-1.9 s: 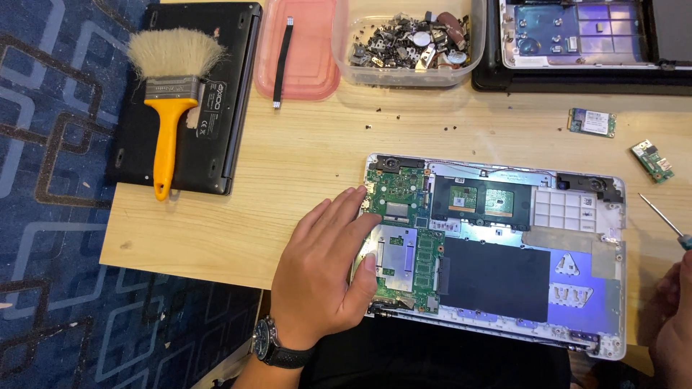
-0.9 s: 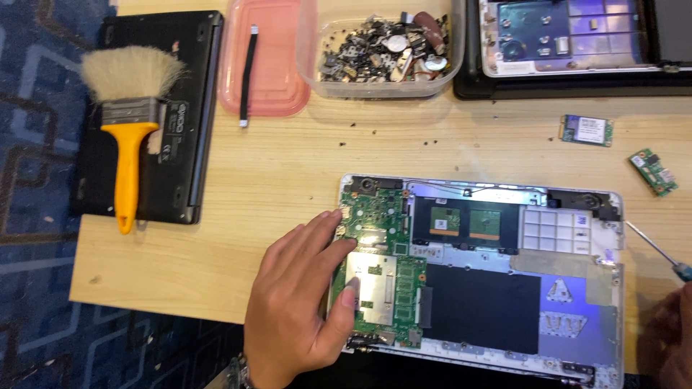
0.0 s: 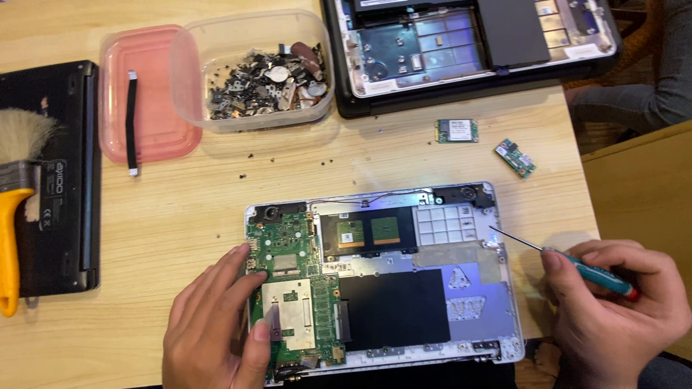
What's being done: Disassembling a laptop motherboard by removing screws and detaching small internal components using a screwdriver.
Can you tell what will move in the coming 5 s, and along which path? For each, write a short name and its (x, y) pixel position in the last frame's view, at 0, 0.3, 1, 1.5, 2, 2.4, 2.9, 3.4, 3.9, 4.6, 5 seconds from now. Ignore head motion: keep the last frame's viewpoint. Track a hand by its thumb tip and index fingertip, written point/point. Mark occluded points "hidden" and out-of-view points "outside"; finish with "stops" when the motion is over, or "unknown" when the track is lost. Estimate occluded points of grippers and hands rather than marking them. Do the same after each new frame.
small teal-handled screwdriver: (564, 261) (557, 267) (525, 290) (512, 266) (522, 241) (520, 240) (527, 230) (525, 241) (475, 297) (487, 294) (489, 289)
left hand: (260, 320)/(264, 278) (260, 324)/(263, 279) (265, 329)/(266, 287) (272, 318)/(267, 285) (271, 320)/(265, 290) (271, 320)/(264, 290) (271, 319)/(267, 289) (271, 318)/(265, 290) (269, 322)/(262, 289) (276, 315)/(269, 290) (276, 313)/(269, 286)
right hand: (549, 247)/(596, 266) (536, 256)/(576, 275) (512, 285)/(524, 303) (508, 274)/(540, 296) (524, 242)/(553, 253) (521, 243)/(547, 250) (520, 236)/(541, 234) (513, 254)/(534, 247) (458, 308)/(508, 332) (467, 300)/(512, 317) (472, 293)/(515, 309)

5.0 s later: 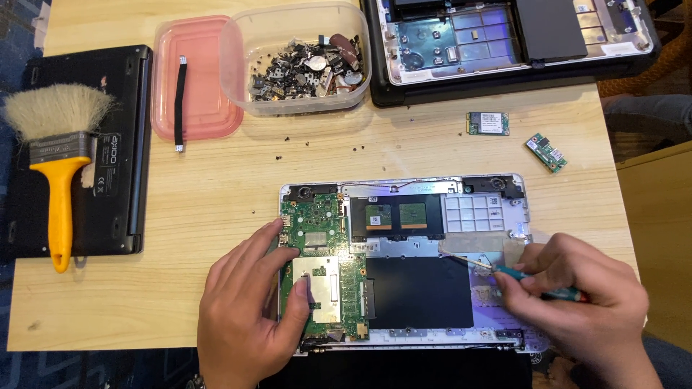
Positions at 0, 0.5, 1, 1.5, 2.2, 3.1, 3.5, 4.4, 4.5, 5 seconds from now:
small teal-handled screwdriver: (510, 274) (511, 266) (528, 259) (551, 237) (550, 238) (564, 209) (525, 191) (499, 177) (497, 177) (498, 167)
right hand: (493, 278)/(536, 294) (498, 268)/(535, 288) (511, 257)/(548, 279) (536, 235)/(576, 228) (536, 241)/(565, 246) (536, 200)/(556, 208) (505, 188)/(523, 190) (477, 183)/(498, 168) (476, 174)/(515, 182) (471, 168)/(493, 166)

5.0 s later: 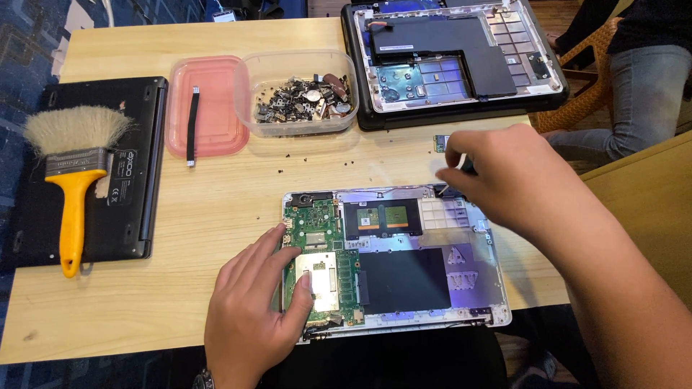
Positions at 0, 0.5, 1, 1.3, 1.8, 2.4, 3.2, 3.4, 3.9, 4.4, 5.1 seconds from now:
small teal-handled screwdriver: (463, 173) (465, 175) (462, 178) (469, 174) (467, 174) (463, 182) (462, 182) (448, 197) (458, 175) (480, 173) (450, 184)
right hand: (442, 174)/(459, 173) (452, 188)/(448, 174) (441, 179)/(449, 169) (438, 172)/(472, 172) (457, 182)/(438, 161) (457, 192)/(466, 184) (470, 191)/(480, 194) (465, 201)/(423, 194) (431, 176)/(464, 175) (464, 188)/(454, 147) (457, 193)/(466, 193)

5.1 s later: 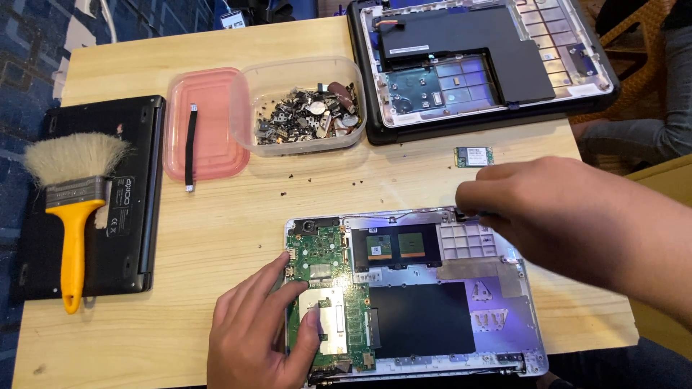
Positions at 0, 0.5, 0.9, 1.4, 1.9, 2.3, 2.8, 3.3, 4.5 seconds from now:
small teal-handled screwdriver: (471, 211) (483, 199) (555, 209) (547, 211) (544, 210) (543, 212) (534, 211) (531, 197) (564, 224)
left hand: (315, 311)/(306, 288) (312, 313)/(306, 289) (315, 314)/(306, 288) (305, 309)/(301, 284) (301, 314)/(299, 287) (304, 312)/(299, 286) (304, 310)/(300, 284) (313, 315)/(306, 287) (312, 321)/(307, 291)
right hand: (480, 221)/(491, 221) (474, 207)/(490, 216) (539, 221)/(583, 223) (535, 226)/(570, 228) (542, 226)/(563, 226) (536, 225)/(567, 228) (531, 219)/(548, 222) (517, 204)/(540, 215) (568, 234)/(569, 222)

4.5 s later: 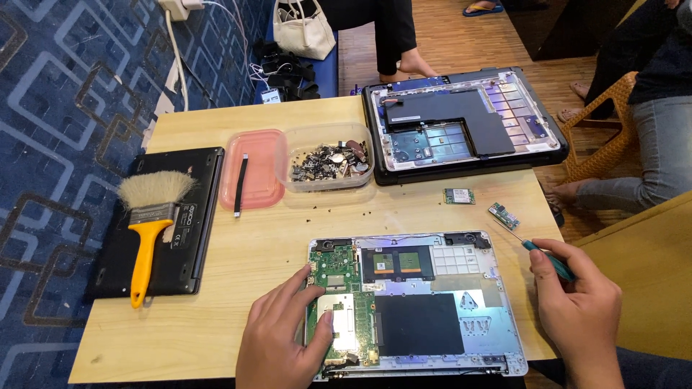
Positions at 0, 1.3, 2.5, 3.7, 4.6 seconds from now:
right hand: (536, 255)/(537, 246) (534, 257)/(533, 249) (528, 257)/(525, 250) (522, 258)/(526, 256) (532, 255)/(532, 250)

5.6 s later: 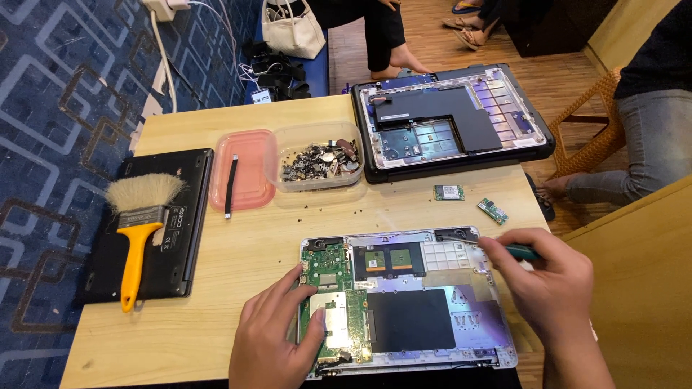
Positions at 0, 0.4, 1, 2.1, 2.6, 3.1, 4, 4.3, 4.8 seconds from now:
small teal-handled screwdriver: (506, 250) (339, 215) (348, 228) (351, 238) (361, 232) (386, 250) (388, 239) (390, 234) (384, 241)
left hand: (321, 313)/(316, 292) (318, 312)/(314, 291) (315, 308)/(311, 290) (317, 312)/(311, 292) (306, 314)/(302, 285) (321, 316)/(309, 284) (332, 316)/(316, 279) (379, 311)/(324, 265) (376, 310)/(330, 259)
right hand: (484, 243)/(497, 246) (318, 229)/(335, 217) (349, 235)/(350, 231) (349, 244)/(351, 242) (361, 247)/(363, 241) (392, 256)/(376, 247) (388, 244)/(377, 235) (391, 240)/(384, 236) (377, 251)/(372, 237)

